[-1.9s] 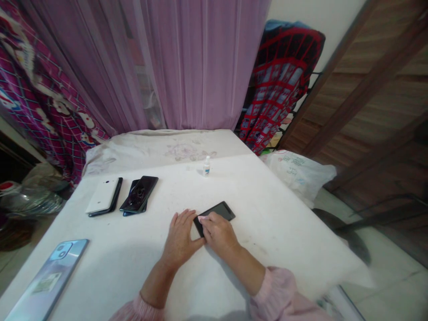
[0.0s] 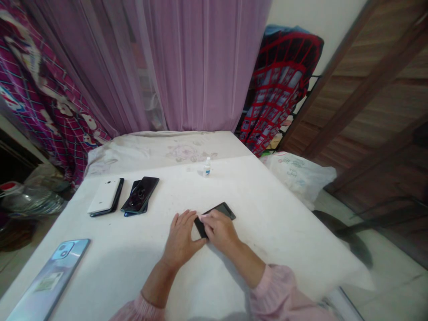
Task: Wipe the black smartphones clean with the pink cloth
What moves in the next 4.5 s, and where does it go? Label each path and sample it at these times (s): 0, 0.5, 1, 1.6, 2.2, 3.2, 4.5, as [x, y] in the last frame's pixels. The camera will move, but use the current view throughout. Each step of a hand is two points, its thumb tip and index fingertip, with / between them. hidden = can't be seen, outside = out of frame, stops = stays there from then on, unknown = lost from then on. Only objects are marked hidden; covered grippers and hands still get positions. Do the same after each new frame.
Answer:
black smartphone: [216, 216] [217, 218] [216, 209] [211, 208] [206, 214] [212, 214] [222, 229]
pink cloth: [202, 217] [245, 222] [210, 213] [228, 196] [217, 199] [234, 201] [231, 227]
left hand: [200, 236]/[199, 217] [204, 234]/[204, 221] [199, 220]/[200, 215] [196, 216]/[197, 214] [197, 222]/[196, 217] [197, 224]/[199, 217] [224, 218]/[217, 219]
right hand: [207, 221]/[200, 221] [241, 211]/[236, 208] [214, 215]/[204, 208] [230, 200]/[223, 193] [219, 199]/[212, 196] [237, 194]/[231, 190] [239, 213]/[232, 209]

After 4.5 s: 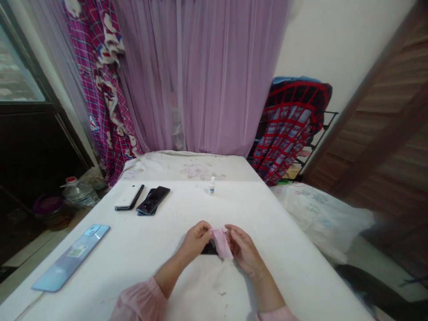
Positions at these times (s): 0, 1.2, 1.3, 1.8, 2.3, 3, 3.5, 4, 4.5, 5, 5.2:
black smartphone: [210, 249] [210, 249] [210, 249] [210, 249] [210, 249] [211, 241] stops
pink cloth: [223, 243] [220, 237] [214, 228] [208, 239] [215, 248] [224, 235] [222, 237] [222, 233] [224, 232] [225, 231] [218, 232]
left hand: [216, 232]/[211, 233] [207, 232]/[204, 232] [206, 235]/[210, 232] [208, 241]/[214, 242] [207, 238]/[208, 244] [206, 255]/[206, 232] [204, 254]/[205, 232] [206, 255]/[206, 234] [204, 256]/[206, 234] [203, 261]/[203, 234] [201, 259]/[202, 238]
right hand: [231, 230]/[227, 227] [224, 231]/[221, 231] [222, 234]/[216, 231] [215, 240]/[212, 230] [214, 247]/[213, 246] [231, 245]/[221, 235] [224, 241]/[218, 237] [227, 238]/[218, 232] [229, 237]/[220, 231] [231, 236]/[222, 230] [222, 237]/[215, 233]

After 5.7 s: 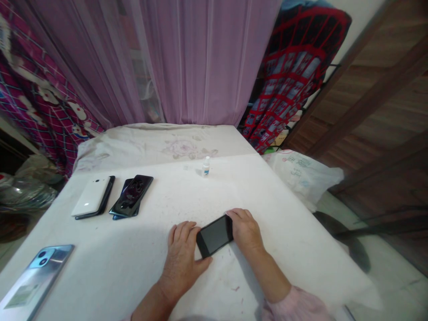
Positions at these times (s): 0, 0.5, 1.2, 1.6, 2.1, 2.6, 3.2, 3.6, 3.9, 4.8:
black smartphone: [215, 235] [216, 235] [218, 234] [218, 233] [218, 233] [204, 223] [213, 226] [213, 225] stops
pink cloth: [227, 213] [228, 213] [237, 228] [232, 221] [228, 212] [247, 227] [215, 203] [220, 218] [215, 205] [221, 220]
left hand: [203, 253]/[202, 230] [202, 252]/[201, 230] [208, 249]/[207, 226] [207, 247]/[206, 225] [208, 247]/[206, 225] [203, 239]/[191, 219] [214, 254]/[219, 240] [215, 249]/[219, 240] [216, 250]/[219, 240] [216, 245]/[219, 236]
right hand: [237, 218]/[225, 214] [233, 218]/[223, 216] [243, 232]/[231, 228] [239, 226]/[228, 223] [232, 218]/[224, 215] [255, 235]/[241, 228] [220, 204]/[211, 205] [225, 223]/[216, 219] [220, 208]/[211, 207] [227, 223]/[215, 220]

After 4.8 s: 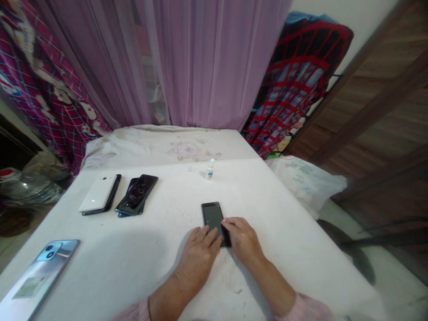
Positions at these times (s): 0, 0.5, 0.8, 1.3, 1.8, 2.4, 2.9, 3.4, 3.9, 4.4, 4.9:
pink cloth: [224, 222] [219, 206] [220, 210] [214, 198] [214, 198] [213, 200] [214, 206] [218, 204] [209, 202] [215, 212] [212, 209]
left hand: [219, 247]/[221, 238] [213, 237]/[218, 229] [213, 238]/[218, 230] [213, 238]/[218, 229] [214, 238]/[218, 230] [215, 238]/[218, 230] [215, 239]/[218, 230] [215, 239]/[218, 231] [214, 239]/[218, 230] [213, 238]/[218, 230] [209, 241]/[216, 235]
right hand: [230, 225]/[218, 222] [225, 210]/[215, 209] [225, 213]/[215, 212] [220, 200]/[211, 200] [219, 202]/[210, 203] [219, 202]/[209, 204] [219, 208]/[210, 209] [223, 210]/[212, 200] [210, 201]/[209, 203] [223, 224]/[208, 209] [218, 217]/[208, 213]

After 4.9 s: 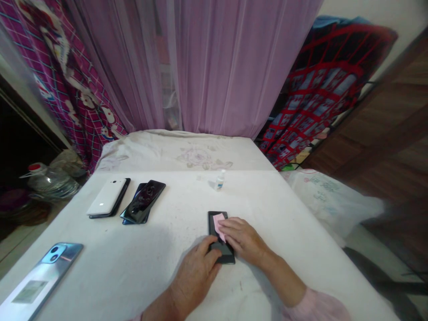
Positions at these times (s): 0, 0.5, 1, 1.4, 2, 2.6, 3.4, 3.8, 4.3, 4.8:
pink cloth: [220, 226] [217, 222] [217, 220] [217, 219] [218, 220] [219, 222] [220, 218] [224, 227] [224, 221] [225, 218]
left hand: [214, 262]/[223, 257] [216, 263]/[223, 258] [216, 262]/[223, 258] [216, 263]/[223, 258] [219, 261]/[226, 253] [219, 260]/[226, 252] [221, 260]/[226, 253] [220, 261]/[226, 253] [219, 260]/[226, 253] [225, 269]/[226, 254]
right hand: [226, 236]/[215, 229] [220, 221]/[214, 220] [221, 221]/[214, 219] [221, 222]/[214, 219] [221, 222]/[214, 221] [221, 222]/[215, 222] [221, 218]/[216, 217] [225, 226]/[220, 227] [225, 222]/[219, 219] [227, 219]/[221, 218]

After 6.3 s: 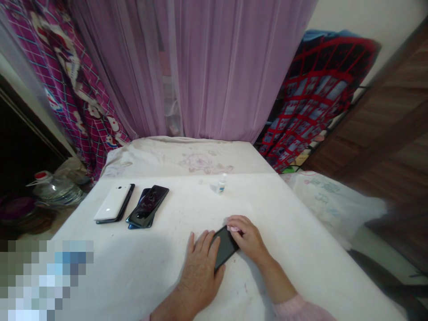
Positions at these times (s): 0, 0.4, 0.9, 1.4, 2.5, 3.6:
black smartphone: [224, 247] [223, 247] [223, 248] [223, 248] [215, 237] [216, 245]
pink cloth: [233, 228] [240, 237] [236, 234] [234, 230] [234, 246] [223, 232]
left hand: [219, 265]/[221, 240] [219, 264]/[220, 240] [220, 264]/[220, 239] [219, 263]/[220, 240] [223, 267]/[225, 255] [219, 270]/[224, 258]
right hand: [233, 228]/[226, 227] [238, 237]/[232, 240] [235, 233]/[228, 235] [232, 229]/[225, 229] [233, 245]/[225, 248] [225, 233]/[216, 233]

